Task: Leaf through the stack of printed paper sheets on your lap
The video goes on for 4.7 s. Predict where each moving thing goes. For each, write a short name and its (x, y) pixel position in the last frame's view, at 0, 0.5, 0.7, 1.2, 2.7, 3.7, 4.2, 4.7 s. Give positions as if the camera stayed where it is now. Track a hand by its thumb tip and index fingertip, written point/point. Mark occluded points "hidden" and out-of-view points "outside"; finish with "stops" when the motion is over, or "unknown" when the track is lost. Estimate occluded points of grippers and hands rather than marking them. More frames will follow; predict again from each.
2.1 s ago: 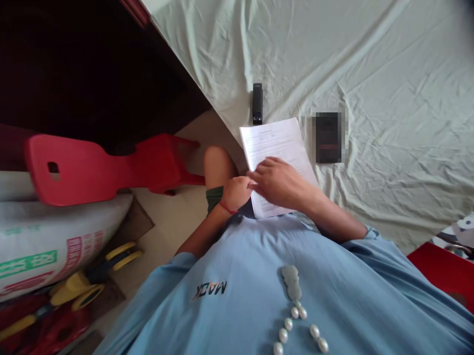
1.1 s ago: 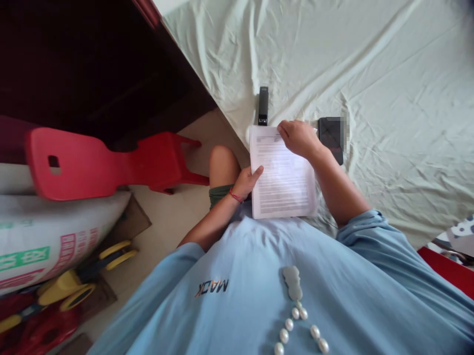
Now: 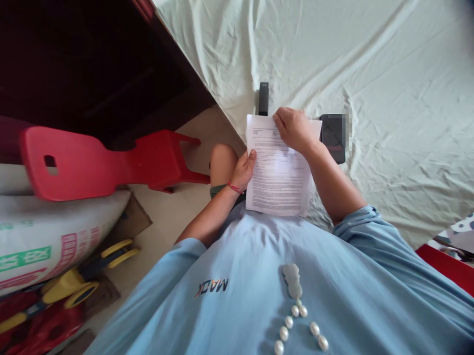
left hand: (253, 149)/(263, 150) (252, 148)/(263, 155) (256, 148)/(265, 157) (256, 149)/(264, 159) (257, 152)/(266, 162) (256, 141)/(260, 154) (262, 141)/(262, 150) (257, 141)/(255, 153)
right hand: (274, 112)/(271, 119) (271, 114)/(264, 113) (256, 134)/(243, 120) (249, 143)/(245, 144) (267, 111)/(271, 122) (270, 118)/(272, 129) (272, 114)/(275, 123) (276, 113)/(273, 111)

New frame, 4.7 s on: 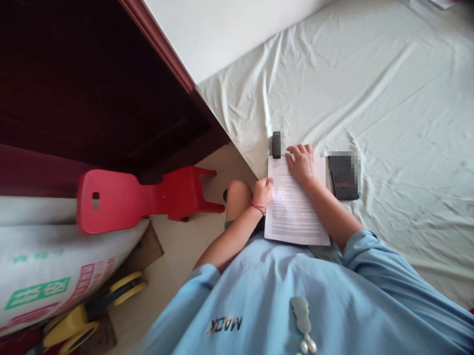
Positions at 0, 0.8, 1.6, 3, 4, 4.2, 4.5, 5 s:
stack of printed paper sheets: (296, 199) (296, 201) (294, 208) (273, 190) (274, 191) (274, 190) (273, 192) (276, 195)
left hand: (271, 177)/(269, 189) (272, 177)/(270, 189) (274, 194)/(272, 202) (255, 195)/(256, 192) (261, 199)/(259, 193) (261, 200)/(259, 193) (260, 200)/(259, 194) (262, 201)/(262, 194)
right hand: (289, 154)/(285, 152) (286, 163)/(271, 158) (294, 154)/(286, 151) (293, 155)/(290, 147) (287, 153)/(285, 158) (296, 149)/(299, 138) (328, 182)/(364, 161) (329, 191)/(363, 178)

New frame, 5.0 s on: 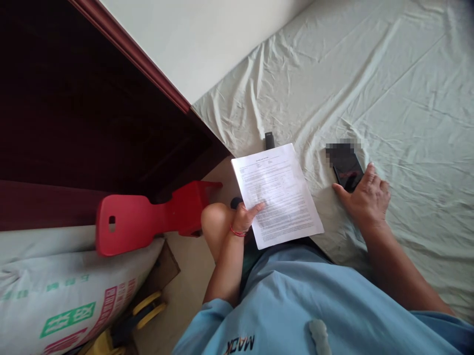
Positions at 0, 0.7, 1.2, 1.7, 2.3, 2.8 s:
stack of printed paper sheets: (278, 195) (280, 195) (281, 194) (279, 193) (285, 186) (294, 187)
black phone: (346, 167) (345, 150) (350, 147) stops
left hand: (264, 204)/(264, 197) (267, 204)/(266, 196) (267, 202)/(267, 196) (267, 202)/(267, 197) (268, 196)/(269, 194) (270, 195)/(271, 205)
right hand: (334, 184)/(370, 164) (331, 166)/(362, 147) (335, 161)/(348, 140) (306, 172)/(307, 160) (306, 173)/(309, 177) (312, 168)/(317, 171)

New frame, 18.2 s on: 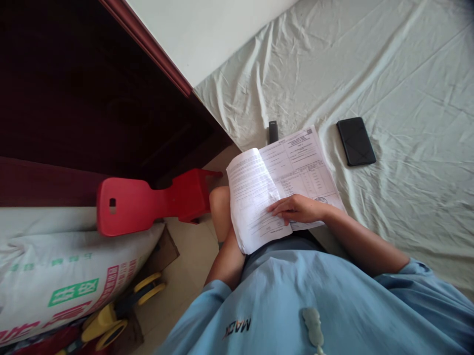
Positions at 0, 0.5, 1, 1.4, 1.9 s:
stack of printed paper sheets: (283, 189) (281, 196) (298, 210) (299, 205) (305, 207)
right hand: (279, 216)/(273, 221) (277, 212)/(270, 215) (284, 220)/(278, 216) (303, 195)/(302, 195) (292, 158)/(295, 167)

